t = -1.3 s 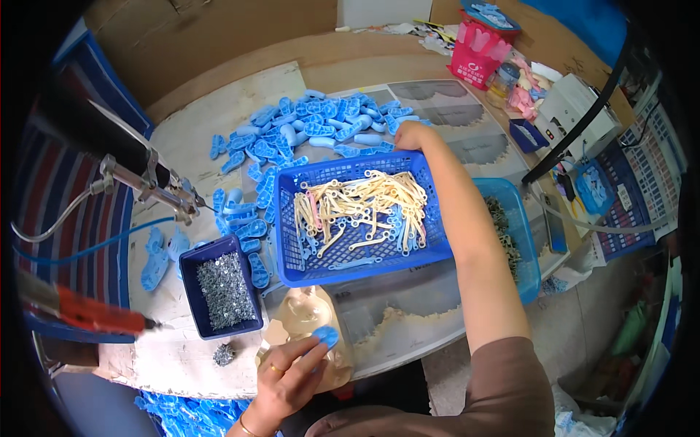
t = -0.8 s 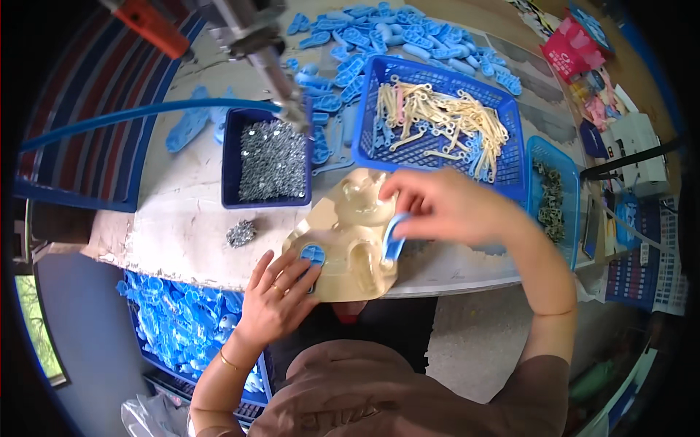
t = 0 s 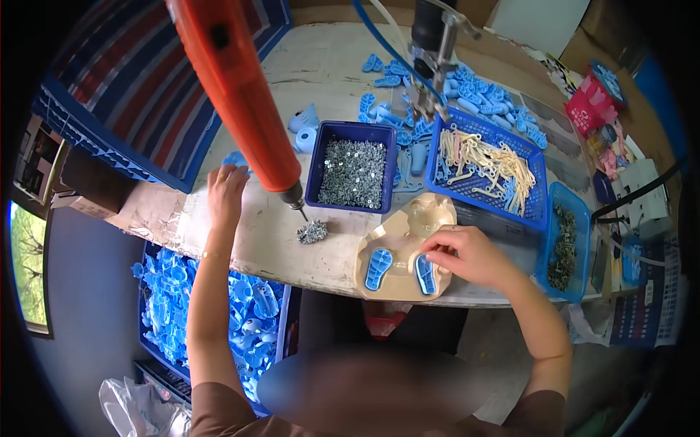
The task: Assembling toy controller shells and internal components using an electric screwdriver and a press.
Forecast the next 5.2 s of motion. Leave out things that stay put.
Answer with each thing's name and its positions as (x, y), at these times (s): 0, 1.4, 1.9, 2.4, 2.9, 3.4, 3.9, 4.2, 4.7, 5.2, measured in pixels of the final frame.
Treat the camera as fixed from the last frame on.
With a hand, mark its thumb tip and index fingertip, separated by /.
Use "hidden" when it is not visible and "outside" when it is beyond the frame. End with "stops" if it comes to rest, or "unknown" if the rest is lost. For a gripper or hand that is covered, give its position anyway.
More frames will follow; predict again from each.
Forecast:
blue animal-shaped toy shell: (234, 162) (411, 241) stops
thin blue plastic link: hidden hidden hidden (516, 193) (461, 253) (450, 259) (439, 256) (432, 268) (426, 278) (402, 252)
small metal spring: hidden hidden hidden hidden hidden hidden hidden (440, 256) (432, 275) (422, 256)
left hand: (244, 179)/(244, 167) (373, 280)/(385, 244) (366, 281)/(377, 252) (370, 277)/(383, 248) (443, 262)/(449, 251) (433, 265)/(437, 257) (426, 263)/(423, 257) (426, 270)/(418, 263) (420, 284)/(416, 280) (385, 263)/(384, 233)
right hand: (429, 259)/(427, 252) (417, 284)/(398, 273) (512, 194)/(508, 190) (521, 185)/(521, 182) (500, 257)/(493, 241) (560, 212)/(563, 213) (495, 235)/(490, 222) (440, 256)/(434, 252) (433, 273)/(427, 272) (425, 254)/(423, 242)

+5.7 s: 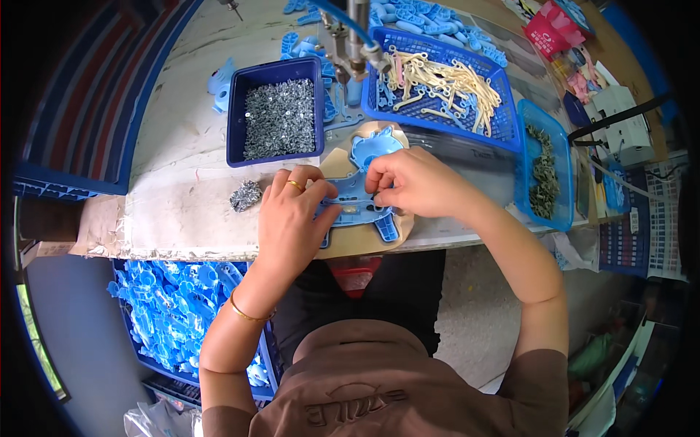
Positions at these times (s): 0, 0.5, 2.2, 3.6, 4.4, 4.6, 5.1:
orange electric screwdriver: (231, 4) (231, 4) (323, 35) (99, 67) stops
black pneumatic screwdriver: (348, 33) (348, 33) (348, 33) (348, 33) (450, 52) (446, 62) outside
blue plastic toy leg: (387, 228) (387, 228) (387, 228) (387, 228) (387, 228) (387, 228) (245, 334)
blue animal-shaped toy shell: (357, 190) (357, 190) (357, 190) (357, 190) (357, 190) (357, 190) (241, 271)
left hand: (334, 210)/(329, 197) (336, 202)/(331, 189) (337, 189)/(326, 175) (347, 239)/(346, 209) (372, 227)/(371, 212) (368, 227)/(368, 213) (230, 315)/(223, 303)
right hand: (381, 204)/(376, 194) (248, 158)/(261, 78) (252, 98)/(255, 66) unknown

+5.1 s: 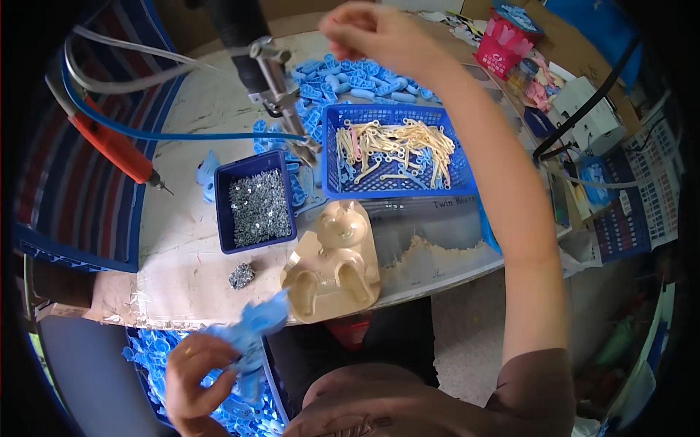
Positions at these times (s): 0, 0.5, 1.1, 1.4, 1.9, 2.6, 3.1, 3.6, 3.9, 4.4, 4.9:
blue plastic toy leg: hidden hidden (387, 256) (369, 279) (309, 300) stops
blue plastic toy leg: hidden hidden (363, 78) (363, 91) (353, 94) (358, 289) stops
blue animal-shaped toy shell: (208, 175) (208, 175) (208, 175) (208, 175) (208, 175) (208, 175) (201, 175) (244, 293) (321, 271) stops
left hand: (237, 373)/(231, 364) (240, 366)/(230, 342) (380, 285)/(374, 238) (361, 295)/(367, 271) (306, 318)/(315, 295) (207, 238)/(209, 230) (196, 204)/(183, 184) (291, 318)/(236, 272) (303, 310)/(269, 261) (310, 305)/(282, 261) (305, 301)/(288, 259)
right hand: (332, 37)/(325, 34) (371, 89)/(366, 82) (395, 214)/(391, 215) (367, 92)/(364, 81) (351, 92)/(347, 82) (359, 258)/(354, 245) (358, 250)/(355, 246) (285, 330)/(254, 312) (356, 296)/(329, 288) (355, 294)/(324, 283) (352, 292)/(323, 280)

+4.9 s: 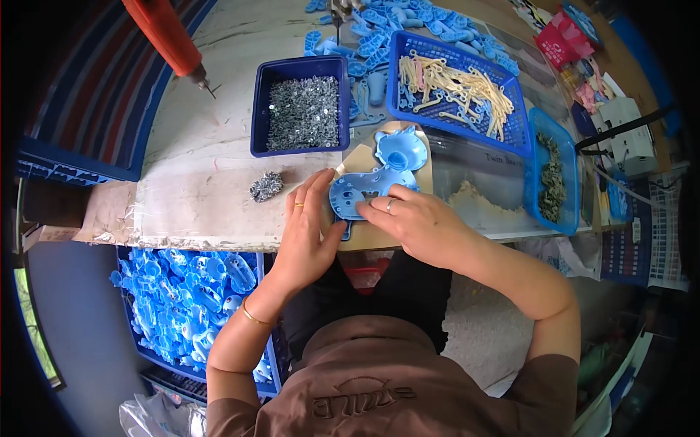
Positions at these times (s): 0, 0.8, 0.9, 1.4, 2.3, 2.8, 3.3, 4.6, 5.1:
blue animal-shaped toy shell: (377, 184) (397, 175) stops
thin blue plastic link: hidden (404, 97) (404, 97) (412, 89) (421, 174) (420, 197) (417, 204) (373, 198) (374, 202)
small metal spring: hidden hidden hidden hidden hidden hidden (432, 193) (397, 199) (398, 198)
left hand: (338, 226)/(331, 173) (353, 233)/(360, 200) (359, 232)/(367, 207) (372, 231)/(382, 213) (420, 175)/(425, 170) (419, 199)/(416, 195) (417, 207)/(405, 200) (353, 205)/(349, 195) (357, 201)/(352, 194)
right hand: (394, 224)/(365, 205) (443, 106)/(438, 102) (423, 105)/(422, 102) (429, 105)/(435, 104) (553, 163)/(553, 156) (522, 152)/(519, 144) (433, 190)/(427, 186) (399, 201)/(394, 189) (379, 173)/(382, 160)

